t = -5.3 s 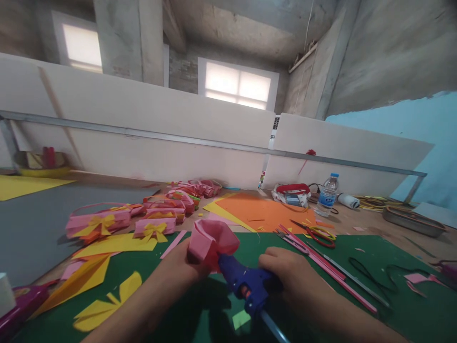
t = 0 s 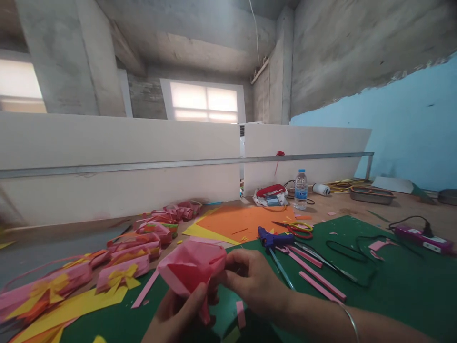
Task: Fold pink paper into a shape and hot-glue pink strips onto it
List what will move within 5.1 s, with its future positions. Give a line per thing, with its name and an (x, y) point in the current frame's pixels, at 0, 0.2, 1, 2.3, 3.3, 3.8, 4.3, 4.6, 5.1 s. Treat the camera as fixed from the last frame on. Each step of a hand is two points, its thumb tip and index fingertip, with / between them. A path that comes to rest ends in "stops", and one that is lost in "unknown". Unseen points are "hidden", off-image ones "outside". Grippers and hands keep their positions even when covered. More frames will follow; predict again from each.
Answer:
folded pink paper shape: (193, 268) (196, 268) (204, 271) (221, 300) (218, 310) (211, 332) (216, 305) (217, 310) (223, 321)
right hand: (212, 277)/(209, 277) (216, 276)/(210, 278) (222, 293)/(218, 302) (226, 297)/(218, 276) (241, 318)/(244, 316) (242, 324)/(238, 330) (238, 323)/(241, 319) (241, 334)/(242, 327) outside/(243, 332)

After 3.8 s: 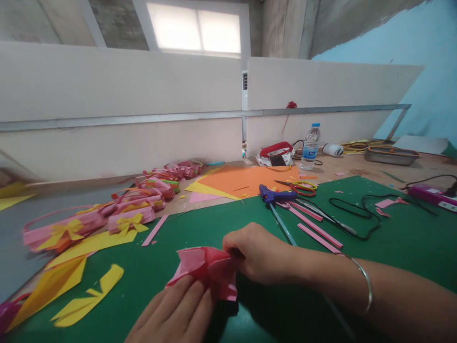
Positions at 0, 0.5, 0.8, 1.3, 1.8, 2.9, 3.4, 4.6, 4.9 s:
folded pink paper shape: (208, 270) (212, 249) (214, 253) (220, 261) (225, 258) (223, 252) (221, 257) (212, 250) (214, 249)
right hand: (237, 265)/(233, 269) (233, 263)/(236, 260) (236, 272)/(237, 266) (240, 284)/(238, 270) (249, 275)/(247, 270) (246, 274)/(247, 273) (246, 278)/(244, 275) (231, 292)/(250, 286) (235, 278)/(246, 279)

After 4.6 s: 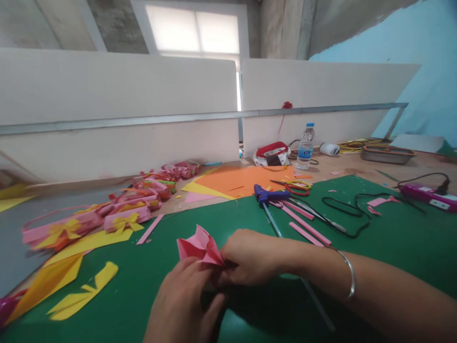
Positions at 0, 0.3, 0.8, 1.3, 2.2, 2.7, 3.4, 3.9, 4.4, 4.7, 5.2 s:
folded pink paper shape: (201, 248) (203, 246) (206, 247) (206, 248) (210, 251) (212, 252) (213, 251) stops
blue hot glue gun: (268, 195) (268, 195) (268, 195) (268, 195) (263, 194) (274, 178) (269, 250) (266, 249) (274, 254) (275, 255) (266, 248)
left hand: (221, 289)/(223, 278) (218, 279)/(222, 288) (214, 272)/(218, 263) (210, 266)/(215, 261) unknown
right hand: (216, 288)/(237, 282) (223, 275)/(234, 275) (233, 270)/(236, 272) (229, 276)/(238, 276) (270, 198)/(270, 195) (277, 191)/(272, 186) (272, 283)/(271, 275) (265, 283)/(270, 277) (276, 290)/(282, 285) (278, 291)/(283, 287) (264, 282)/(274, 282)

